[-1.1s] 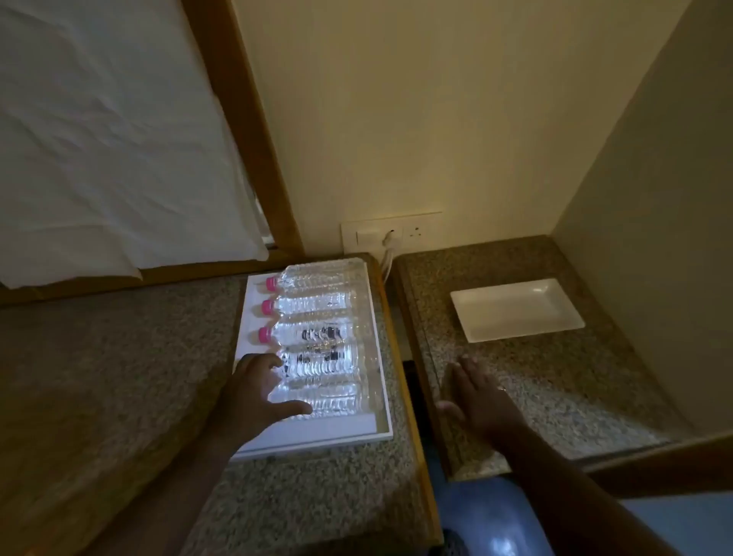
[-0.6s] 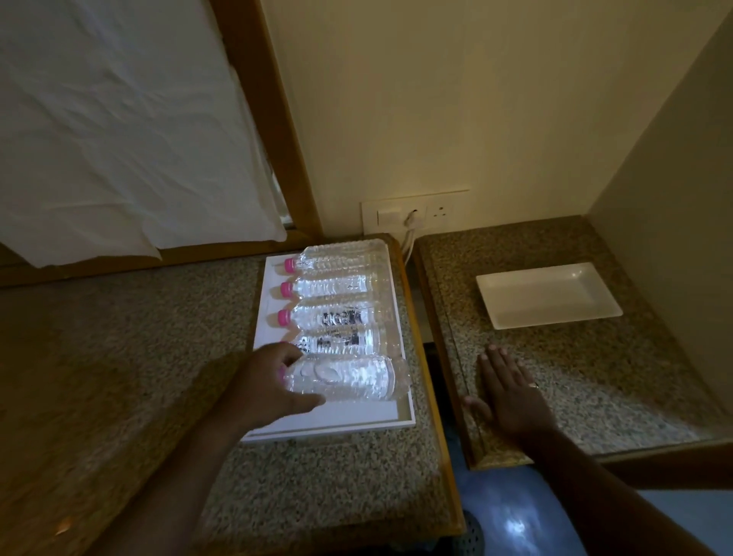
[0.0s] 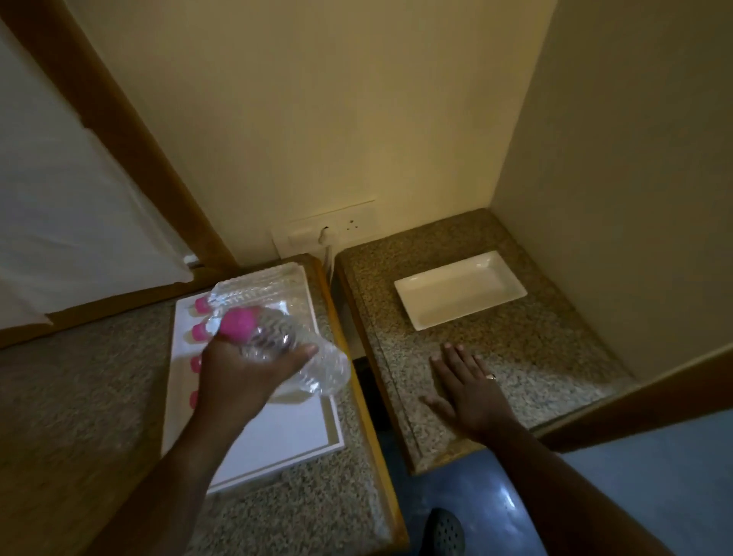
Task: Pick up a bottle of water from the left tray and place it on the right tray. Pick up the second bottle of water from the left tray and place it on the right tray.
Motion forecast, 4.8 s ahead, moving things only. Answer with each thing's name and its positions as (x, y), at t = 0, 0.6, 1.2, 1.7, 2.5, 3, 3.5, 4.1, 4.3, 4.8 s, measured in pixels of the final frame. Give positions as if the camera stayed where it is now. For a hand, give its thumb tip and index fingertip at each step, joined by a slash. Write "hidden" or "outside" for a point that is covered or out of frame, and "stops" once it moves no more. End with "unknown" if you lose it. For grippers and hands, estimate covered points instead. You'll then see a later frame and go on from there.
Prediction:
clear water bottle with pink cap: (289, 347) (498, 245) (513, 249) stops
clear water bottle with pink cap: (269, 387) (269, 387) (269, 387) (269, 387) (263, 382) (272, 357) (318, 301) (466, 252) (474, 252) (474, 257)
left hand: (315, 353)/(284, 331) (533, 240)/(492, 218) (551, 251)/(512, 227) (449, 308)/(413, 271) (243, 423)/(220, 377) (274, 377)/(249, 333) (335, 303)/(304, 267) (492, 260)/(468, 228) (499, 260)/(472, 229) (499, 270)/(471, 231)
right hand: (425, 394)/(437, 363) (500, 367)/(510, 323) (501, 368)/(510, 325) (470, 385)/(478, 342) (390, 414)/(401, 374) (388, 411)/(399, 372) (394, 406)/(406, 369) (489, 372)/(499, 330) stops

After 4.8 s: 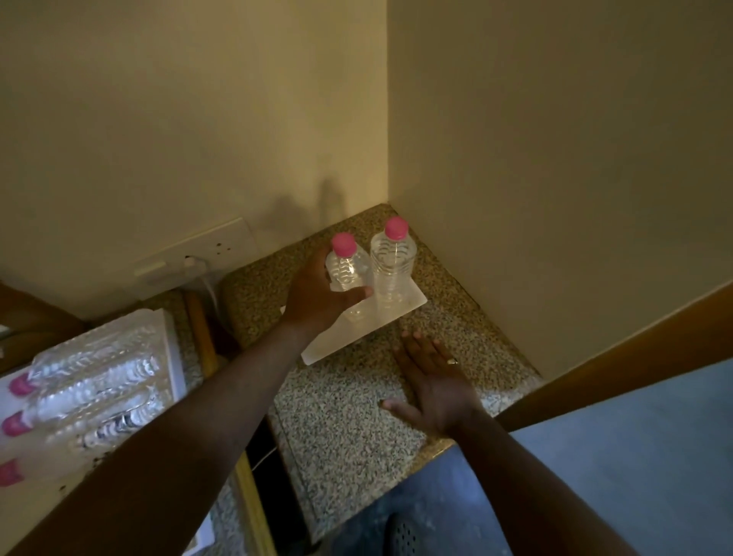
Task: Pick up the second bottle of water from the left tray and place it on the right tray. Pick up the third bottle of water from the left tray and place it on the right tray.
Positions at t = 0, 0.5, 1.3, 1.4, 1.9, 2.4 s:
clear water bottle with pink cap: (86, 434) (86, 434) (86, 434) (97, 432) (58, 428) (86, 390)
left hand: (374, 290)/(341, 245) (194, 360)/(179, 344) (66, 478)/(28, 431) (67, 481)/(33, 433) (46, 453)/(3, 410) (94, 393)/(60, 362)
right hand: (384, 400)/(398, 342) (346, 427)/(371, 369) (257, 479)/(285, 425) (259, 476)/(286, 425) (260, 471)/(284, 425) (278, 456)/(294, 423)

